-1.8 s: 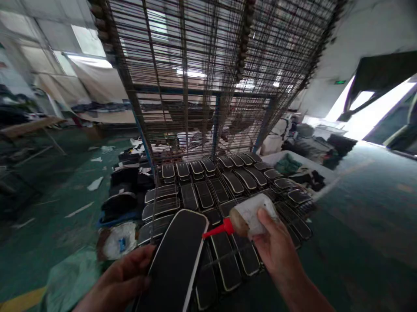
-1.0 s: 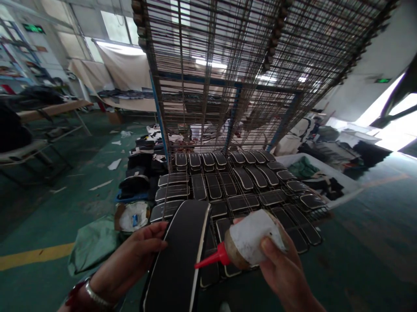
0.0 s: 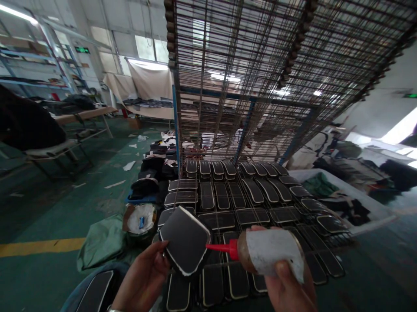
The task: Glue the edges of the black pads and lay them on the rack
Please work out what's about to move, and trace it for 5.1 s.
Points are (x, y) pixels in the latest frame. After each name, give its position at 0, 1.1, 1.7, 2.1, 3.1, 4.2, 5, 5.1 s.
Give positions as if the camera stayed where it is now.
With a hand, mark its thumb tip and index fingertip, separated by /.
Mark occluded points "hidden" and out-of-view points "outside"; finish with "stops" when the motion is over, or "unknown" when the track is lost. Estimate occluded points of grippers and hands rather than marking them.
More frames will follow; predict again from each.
glue bottle with red nozzle: (266, 251) (248, 252) (223, 266) (247, 262) (286, 219) (272, 237) (264, 266) (264, 269)
black pad with pale edging: (184, 239) (176, 223) (191, 229) (207, 236) (199, 255) (194, 259) (182, 267) (181, 266)
right hand: (282, 259)/(278, 230) (258, 246)/(243, 241) (239, 258)/(223, 248) (259, 249)/(239, 237) (301, 215)/(291, 200) (284, 232)/(277, 220) (283, 269)/(270, 232) (283, 273)/(271, 233)

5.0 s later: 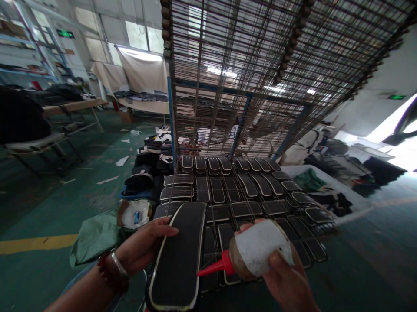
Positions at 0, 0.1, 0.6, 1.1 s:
glue bottle with red nozzle: (256, 250) (256, 253) (242, 253) (240, 204)
black pad with pale edging: (179, 255) (178, 253) (180, 236) (203, 257)
left hand: (182, 233)/(188, 223) (181, 231)/(186, 221) (176, 225)/(174, 219) (194, 257)/(202, 233)
right hand: (273, 251)/(262, 220) (273, 254)/(263, 221) (257, 241)/(248, 231) (246, 200)/(247, 194)

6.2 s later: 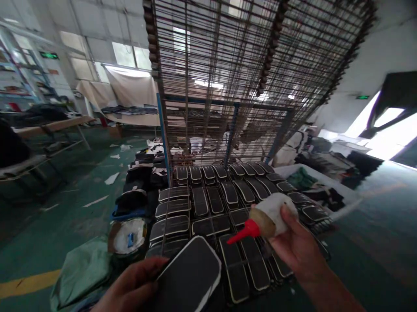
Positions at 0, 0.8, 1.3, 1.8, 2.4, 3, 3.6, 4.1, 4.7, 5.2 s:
glue bottle with red nozzle: (271, 216) (287, 220) (285, 227) (288, 238) (283, 224) (278, 239) (266, 254) (257, 265) (256, 252) (262, 245)
black pad with pale edging: (186, 279) (203, 307) (195, 301) (188, 295) (187, 275) (188, 283) (182, 293) (175, 289) (173, 261) (179, 252)
left hand: (160, 284)/(173, 263) (174, 294)/(189, 281) (167, 294)/(181, 276) (164, 280)/(175, 267) (167, 282)/(174, 261) (171, 285)/(176, 261) (173, 273)/(174, 253) (169, 259)/(168, 247) (152, 252)/(148, 246) (160, 258)/(155, 255)
right hand: (282, 208)/(276, 201) (299, 211)/(284, 197) (297, 218)/(282, 205) (301, 228)/(285, 214) (293, 215)/(286, 211) (288, 230)/(280, 223) (278, 247)/(269, 230) (269, 256)/(259, 235) (268, 244)/(260, 227) (275, 245)/(273, 223)

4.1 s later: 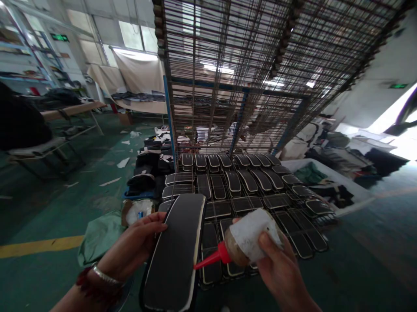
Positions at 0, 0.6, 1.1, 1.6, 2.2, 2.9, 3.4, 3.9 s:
glue bottle with red nozzle: (251, 238) (251, 228) (258, 224) (255, 227) (244, 238) (231, 238) (211, 249) (233, 238)
black pad with pale edging: (176, 251) (175, 231) (181, 224) (181, 225) (178, 226) (170, 220) (183, 223) (199, 227)
left hand: (172, 227)/(171, 218) (157, 222)/(154, 216) (164, 228)/(160, 225) (164, 229)/(161, 223) (161, 232)/(157, 227) (159, 232)/(153, 228) unknown
right hand: (262, 232)/(255, 215) (263, 222)/(258, 209) (270, 224)/(271, 206) (267, 224)/(264, 209) (258, 238)/(253, 219) (242, 230)/(231, 226) (225, 239)/(216, 231) (241, 224)/(228, 220)

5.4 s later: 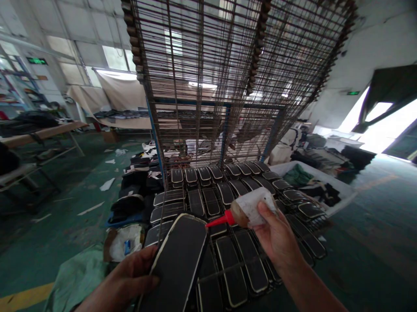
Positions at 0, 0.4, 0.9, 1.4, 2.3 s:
glue bottle with red nozzle: (251, 209) (246, 221) (241, 242) (239, 262) (226, 274)
black pad with pale edging: (175, 264) (173, 265) (166, 284) (160, 293) (163, 264)
left hand: (167, 276)/(179, 254) (167, 272)/(179, 248) (167, 272)/(176, 251) (162, 265)/(169, 250) (153, 255)/(154, 247)
right hand: (260, 202)/(257, 197) (254, 214)/(251, 208) (250, 235)/(245, 221) (250, 261)/(243, 232) (238, 257)/(231, 247)

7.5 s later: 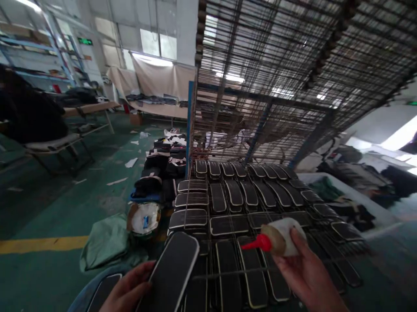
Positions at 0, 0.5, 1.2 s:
glue bottle with red nozzle: (281, 237) (340, 232) (333, 236)
black pad with pale edging: (171, 274) (254, 306) (246, 310)
left hand: (163, 282)/(169, 266) (224, 308)/(239, 295) outside/(230, 302)
right hand: (289, 230)/(286, 226) (359, 223)/(332, 209) (349, 227)/(328, 214)

